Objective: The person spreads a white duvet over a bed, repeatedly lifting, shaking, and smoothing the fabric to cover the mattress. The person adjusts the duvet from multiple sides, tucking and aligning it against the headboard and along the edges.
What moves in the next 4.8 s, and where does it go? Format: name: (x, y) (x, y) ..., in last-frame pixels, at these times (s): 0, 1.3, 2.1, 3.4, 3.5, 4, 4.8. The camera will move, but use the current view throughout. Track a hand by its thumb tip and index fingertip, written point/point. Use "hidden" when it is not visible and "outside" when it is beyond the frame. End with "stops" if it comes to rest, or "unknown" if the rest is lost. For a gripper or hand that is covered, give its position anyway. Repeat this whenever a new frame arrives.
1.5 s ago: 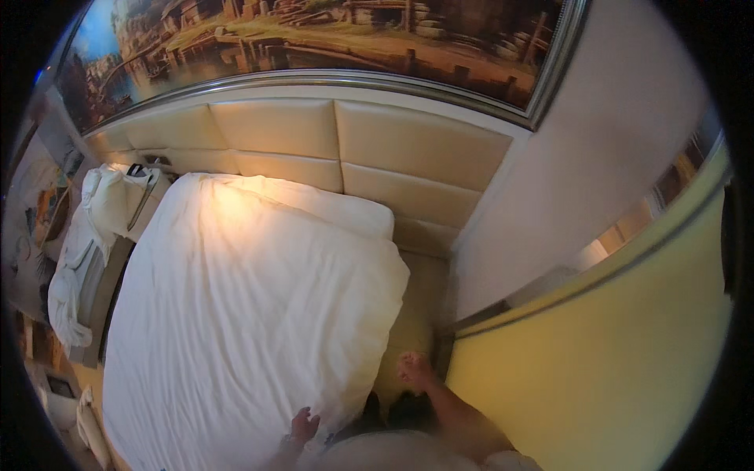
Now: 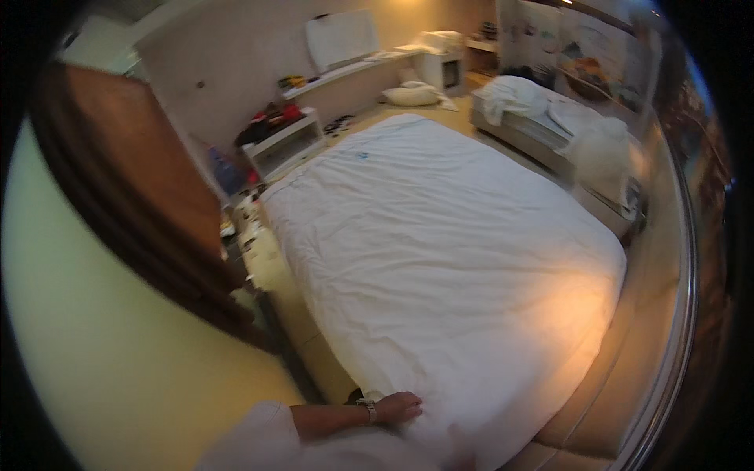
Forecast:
white duvet with blue stripe and logo: (430, 241) (436, 265) (453, 258) (453, 273) (452, 268) (423, 241) (438, 250)
left hand: (420, 409)/(421, 401) (364, 430)/(357, 433) (359, 416)/(365, 414) (345, 379)/(347, 379) (366, 369)/(367, 371) (392, 360)/(395, 364) (375, 325)/(379, 324)
right hand: (455, 427)/(455, 420) (447, 467)/(451, 452) (448, 449)/(451, 449) (442, 465)/(464, 454) (416, 450)/(437, 426) (434, 405)/(437, 392) (465, 374)/(473, 368)

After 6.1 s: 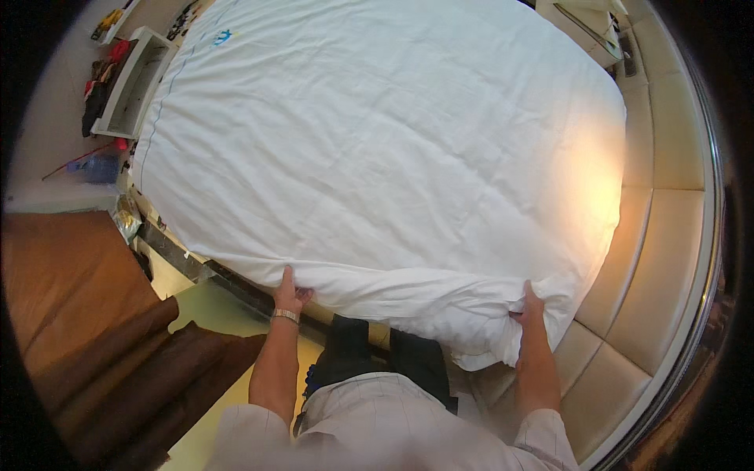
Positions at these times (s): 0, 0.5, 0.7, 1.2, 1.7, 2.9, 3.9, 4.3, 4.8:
white duvet with blue stripe and logo: (377, 135) (374, 136) (376, 132) (431, 132) (459, 81) (466, 81) (258, 65) (239, 63) (169, 70)
left hand: (282, 266)/(298, 275) (311, 292)/(338, 296) (285, 277)/(318, 272) (218, 225)/(233, 221) (254, 95)/(255, 114) (432, 187)/(434, 186) (203, 238)/(209, 240) (168, 205)/(181, 205) (147, 172)/(166, 163)
right hand: (528, 285)/(524, 289) (566, 338)/(568, 331) (576, 384)/(582, 374) (547, 419)/(556, 413) (606, 325)/(609, 322) (483, 239)/(496, 233) (248, 197)/(258, 200) (229, 148)/(237, 154) (174, 147)/(181, 150)

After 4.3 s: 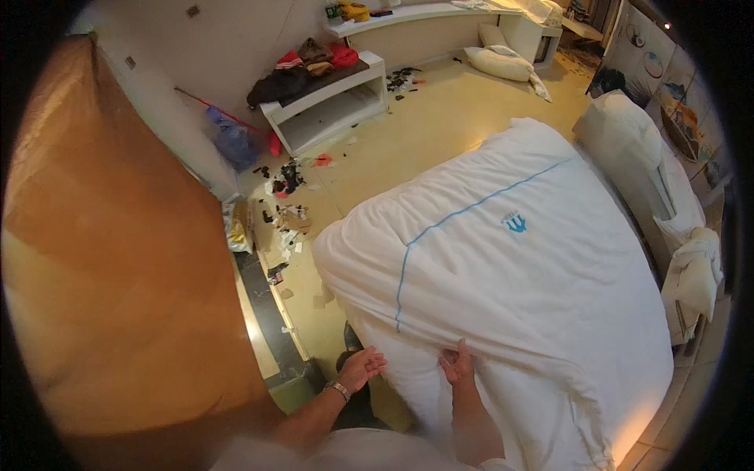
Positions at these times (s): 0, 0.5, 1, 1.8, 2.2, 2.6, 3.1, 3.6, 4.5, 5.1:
white duvet with blue stripe and logo: (530, 288) (496, 248) (510, 212) (536, 184) (561, 218) (567, 204) (553, 241) (542, 220) (516, 214) (555, 235)
left hand: (369, 348)/(377, 353) (349, 279)/(372, 285) (315, 202)/(321, 202) (385, 133)/(394, 140) (414, 141)/(415, 150) (441, 161)/(444, 163) (447, 191)/(458, 189) (460, 168)/(456, 169) (437, 143)/(435, 147) (436, 141)/(445, 143)
right hand: (462, 342)/(455, 342) (424, 309)/(416, 305) (427, 291)/(423, 287) (444, 182)/(450, 198) (430, 153)/(439, 162) (387, 210)/(380, 223) (388, 218)/(382, 233) (377, 203)/(377, 210) (358, 175)/(356, 182) (345, 182)/(341, 185)

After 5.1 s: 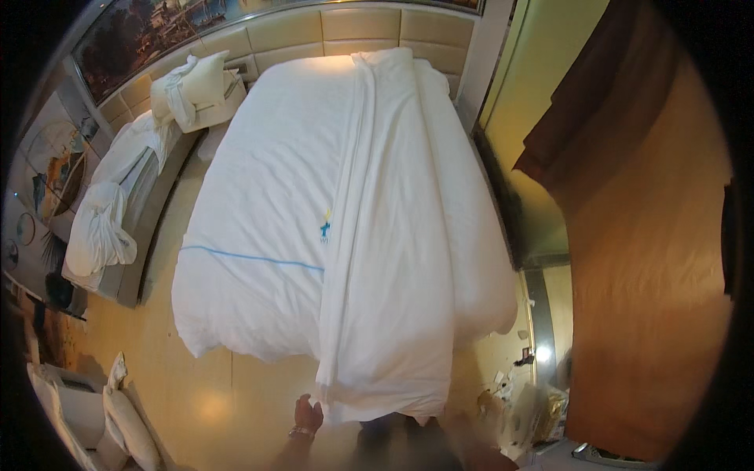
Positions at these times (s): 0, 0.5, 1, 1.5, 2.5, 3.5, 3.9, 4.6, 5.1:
white duvet with blue stripe and logo: (324, 188) (299, 184) (299, 184) (299, 184) (299, 184) (379, 50) (376, 42) (375, 40) (369, 51)
left hand: (317, 403)/(308, 395) (382, 387)/(375, 380) (435, 406)/(427, 411) (476, 311)/(471, 317) (453, 205)/(454, 211) (402, 61)/(398, 58) (396, 52)/(391, 48) (396, 51)/(391, 48) (419, 62)/(412, 57)
right hand: (449, 412)/(453, 413) (481, 393)/(483, 398) (551, 306)/(548, 307) (536, 234)/(537, 236) (488, 130)/(488, 133) (414, 83)/(409, 79) (404, 66)/(401, 61) (397, 63)/(394, 59) (433, 67)/(432, 63)

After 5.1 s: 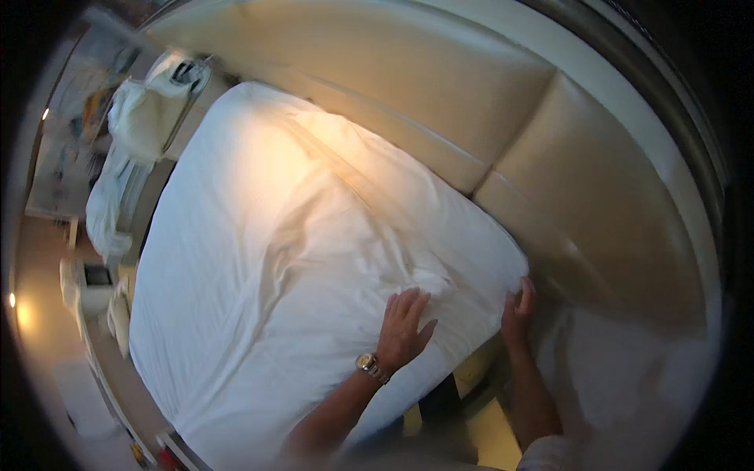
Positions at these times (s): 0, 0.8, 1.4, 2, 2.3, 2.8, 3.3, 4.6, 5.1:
white duvet with blue stripe and logo: (247, 283) (229, 304) (229, 304) (228, 324) (246, 310) (225, 319) (230, 301) (240, 304) (219, 353)
left hand: (431, 323)/(426, 296) (324, 375)/(339, 364) (345, 389)/(357, 384) (341, 397)/(354, 395) (323, 382)/(327, 384) (276, 324)/(273, 324) (253, 289)/(253, 290) (359, 366)/(335, 359) (328, 412)/(311, 408)
right hand: (511, 295)/(522, 281) (341, 195)/(361, 184) (359, 167)/(366, 169) (450, 252)/(445, 243) (436, 231)/(441, 223) (360, 173)/(369, 156) (369, 169)/(389, 161) (427, 295)/(413, 279) (438, 281)/(438, 254)

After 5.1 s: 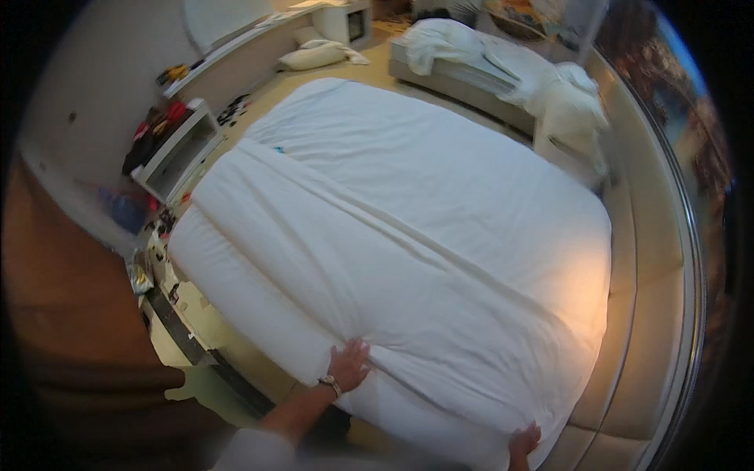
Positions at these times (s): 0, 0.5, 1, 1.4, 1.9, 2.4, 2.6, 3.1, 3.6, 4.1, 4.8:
white duvet with blue stripe and logo: (401, 224) (395, 195) (395, 195) (395, 195) (395, 195) (388, 200) (375, 202) (379, 210) (384, 214) (380, 225) (398, 237)
left hand: (367, 370)/(365, 349) (272, 373)/(271, 363) (217, 348)/(218, 349) (177, 296)/(179, 297) (152, 271)/(154, 273) (153, 224)/(155, 225) (158, 208)/(161, 209) (200, 149)/(203, 149) (249, 145)/(252, 144) (254, 144)/(255, 144) (269, 137)/(268, 138)
right hand: (518, 431)/(534, 424) (349, 329)/(361, 307) (285, 323)/(297, 306) (261, 262)/(273, 246) (257, 205)/(272, 194) (228, 202)/(243, 197) (215, 202)/(229, 195) (230, 175)/(237, 175) (261, 170)/(266, 175) (256, 176)/(260, 184) (246, 165)/(254, 168)

